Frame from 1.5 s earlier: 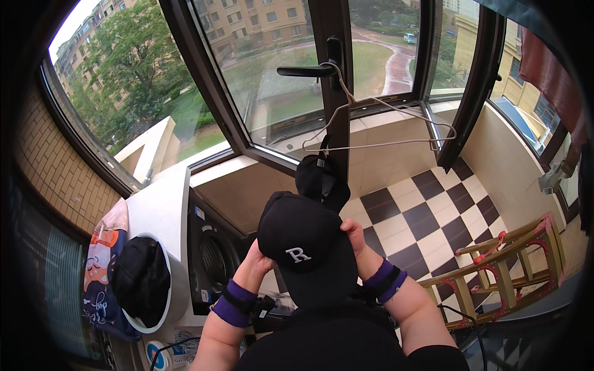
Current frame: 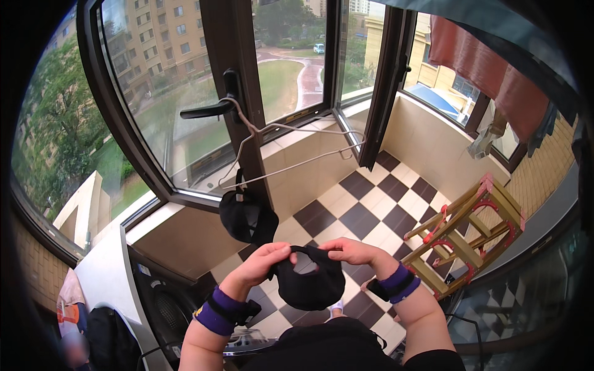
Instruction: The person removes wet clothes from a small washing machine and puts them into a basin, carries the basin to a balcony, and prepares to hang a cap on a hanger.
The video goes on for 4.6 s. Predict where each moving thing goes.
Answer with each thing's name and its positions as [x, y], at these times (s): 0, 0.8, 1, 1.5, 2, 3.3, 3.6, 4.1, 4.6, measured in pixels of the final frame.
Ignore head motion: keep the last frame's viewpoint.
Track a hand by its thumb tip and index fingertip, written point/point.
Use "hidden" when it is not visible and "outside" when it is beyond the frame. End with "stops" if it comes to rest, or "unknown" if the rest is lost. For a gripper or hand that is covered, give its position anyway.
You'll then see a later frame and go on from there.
black baseball cap with R logo: [310, 278] [357, 193] [346, 197] [340, 200] [320, 213] stops
gold and red stepladder: [461, 237] [461, 237] [461, 237] [461, 237] [461, 237] [460, 235] [460, 228] [483, 211] [499, 190]
pale wire clothes hanger: [278, 148] [282, 150] [280, 152] [277, 154] [262, 161] hidden hidden hidden hidden
left hand: [286, 247]/[295, 261] [329, 168]/[332, 153] [325, 167]/[329, 158] [321, 169]/[325, 164] [303, 176]/[305, 170] [454, 229]/[452, 207] [451, 222]/[451, 208] [474, 199]/[475, 188] [488, 181]/[489, 172]
right hand: [324, 256]/[317, 257] [355, 169]/[350, 167] [349, 162]/[344, 162] [334, 167]/[327, 169] [377, 199]/[371, 196] [486, 251]/[497, 247] [485, 248]/[495, 244] [504, 229]/[510, 224] [515, 208]/[520, 204]

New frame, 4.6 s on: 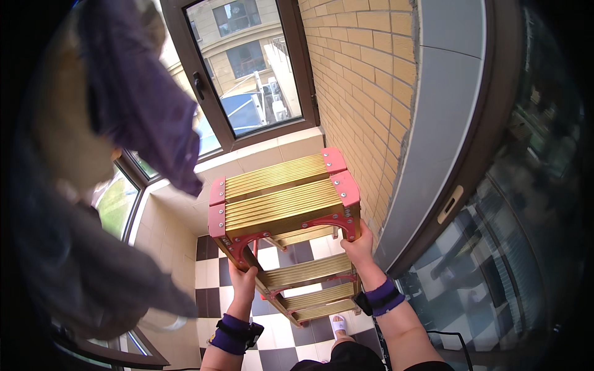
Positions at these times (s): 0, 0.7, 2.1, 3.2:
gold and red stepladder: [292, 237] [296, 182] [300, 206] [300, 206]
left hand: [254, 268]/[243, 252] [269, 216]/[261, 205] [247, 306]/[228, 303] unknown
right hand: [343, 239]/[349, 215] [335, 187]/[338, 171] [292, 273]/[296, 257] unknown

